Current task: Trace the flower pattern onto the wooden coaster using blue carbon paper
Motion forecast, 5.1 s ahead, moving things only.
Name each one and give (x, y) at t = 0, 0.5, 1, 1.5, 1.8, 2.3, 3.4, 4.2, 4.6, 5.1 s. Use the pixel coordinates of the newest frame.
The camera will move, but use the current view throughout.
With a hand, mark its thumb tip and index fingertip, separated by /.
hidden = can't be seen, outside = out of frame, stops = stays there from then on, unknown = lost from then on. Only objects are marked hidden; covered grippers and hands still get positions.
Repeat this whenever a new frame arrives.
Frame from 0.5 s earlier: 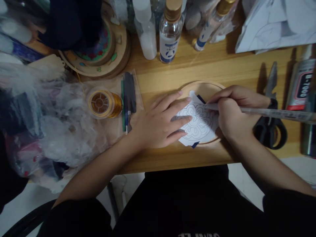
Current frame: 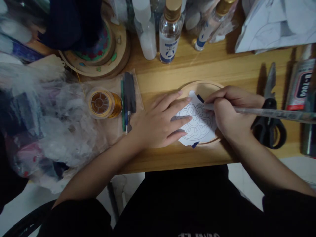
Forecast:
clear plastic pen: (260, 112) (261, 110) (283, 105) (274, 141) (263, 137) (242, 167) (208, 156) (215, 159) stops
left hand: (185, 134)/(189, 119) (185, 134)/(190, 119) (185, 133)/(190, 120) (184, 132)/(189, 120) (184, 131)/(189, 120) (183, 129)/(187, 118) (185, 133)/(187, 120) (198, 145)/(196, 127) stops
right hand: (215, 100)/(205, 104) (216, 99)/(206, 103) (223, 91)/(216, 99) (260, 128)/(277, 114) (261, 127)/(268, 116) (236, 143)/(235, 124) (204, 138)/(199, 129) (209, 139)/(201, 131) (212, 138)/(201, 131) (209, 139)/(202, 131)

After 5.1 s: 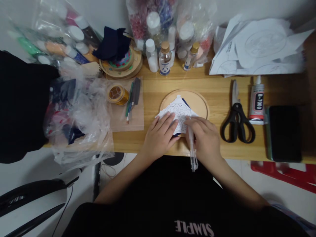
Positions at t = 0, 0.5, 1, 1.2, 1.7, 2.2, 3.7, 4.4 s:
clear plastic pen: (192, 146) (188, 144) (183, 136) (185, 136) (185, 131) stops
dark blue carbon paper: (186, 103) (186, 103) (186, 103) (186, 103) (186, 103) (186, 103) (186, 103) (173, 116)
left hand: (179, 136)/(178, 122) (181, 138)/(179, 122) (171, 127)/(169, 117) (165, 124)/(161, 114) (175, 127)/(180, 117) (167, 124)/(172, 116) (171, 123)/(173, 118) (172, 128)/(174, 121)
right hand: (187, 130)/(183, 124) (182, 126)/(182, 123) (181, 120)/(180, 113) (181, 120)/(181, 114) (180, 120)/(181, 111) (179, 118)/(181, 110) (182, 117)/(175, 109) (179, 119)/(174, 108)

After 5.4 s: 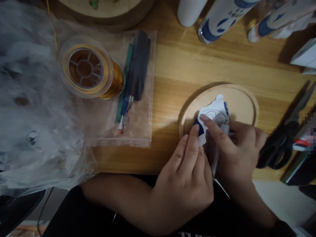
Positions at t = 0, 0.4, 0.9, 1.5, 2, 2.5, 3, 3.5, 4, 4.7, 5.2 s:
clear plastic pen: (216, 157) (216, 157) (216, 156) (216, 158) (224, 131) (224, 131) (214, 158) (208, 155) outside (311, 152) (308, 149)
white flower pattern paper: (213, 117) (213, 117) (209, 118) (211, 118) (209, 119) (208, 119) (208, 122) (218, 131) stops
dark blue carbon paper: (198, 126) (200, 127) (226, 108) stops
left hand: (206, 163)/(203, 144) (206, 164)/(205, 145) (205, 161)/(201, 142) (207, 168)/(205, 147) (216, 172)/(215, 151) (216, 170)/(216, 150) (200, 159)/(198, 139) (203, 144)/(206, 130) (205, 143)/(207, 131) (200, 139)/(214, 125) (200, 139)/(214, 125)
right hand: (208, 133)/(213, 116) (207, 134)/(213, 115) (205, 134)/(213, 117) (203, 133)/(204, 114) (207, 132)/(207, 112) (205, 133)/(203, 114) (205, 133)/(201, 117) (209, 131)/(199, 116) (314, 127)/(283, 116) (256, 114)/(251, 118) (256, 115)/(248, 116)

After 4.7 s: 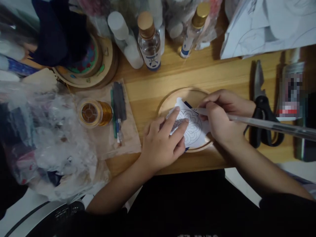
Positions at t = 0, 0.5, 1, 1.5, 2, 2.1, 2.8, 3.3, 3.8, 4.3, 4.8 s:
clear plastic pen: (249, 121) (246, 119) (242, 121) (242, 121) (240, 121) (240, 121) (241, 119) (241, 119) (244, 120) stops
right hand: (207, 104)/(200, 109) (208, 105)/(199, 108) (201, 106)/(194, 112) (201, 106)/(193, 112) (200, 106)/(192, 112) (200, 106)/(191, 112) (204, 106)/(194, 109) stops

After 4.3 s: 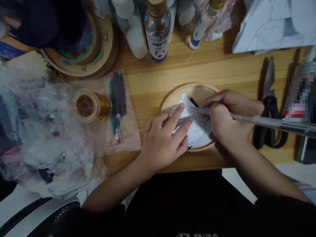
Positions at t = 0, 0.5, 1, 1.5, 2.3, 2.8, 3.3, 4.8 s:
right hand: (211, 104)/(200, 108) (212, 105)/(201, 108) (213, 105)/(202, 109) (214, 106)/(202, 109) (216, 107)/(204, 110) (217, 108)/(204, 111) (218, 108)/(205, 111) (216, 108)/(205, 114)

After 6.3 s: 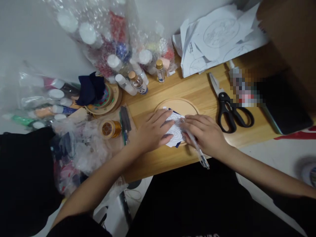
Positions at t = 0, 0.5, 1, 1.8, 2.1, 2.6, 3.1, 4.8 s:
clear plastic pen: (196, 145) (221, 125) (214, 123) (206, 119) (206, 119) (206, 119) (207, 119) (213, 119)
right hand: (184, 131)/(179, 126) (198, 108)/(192, 103) unknown

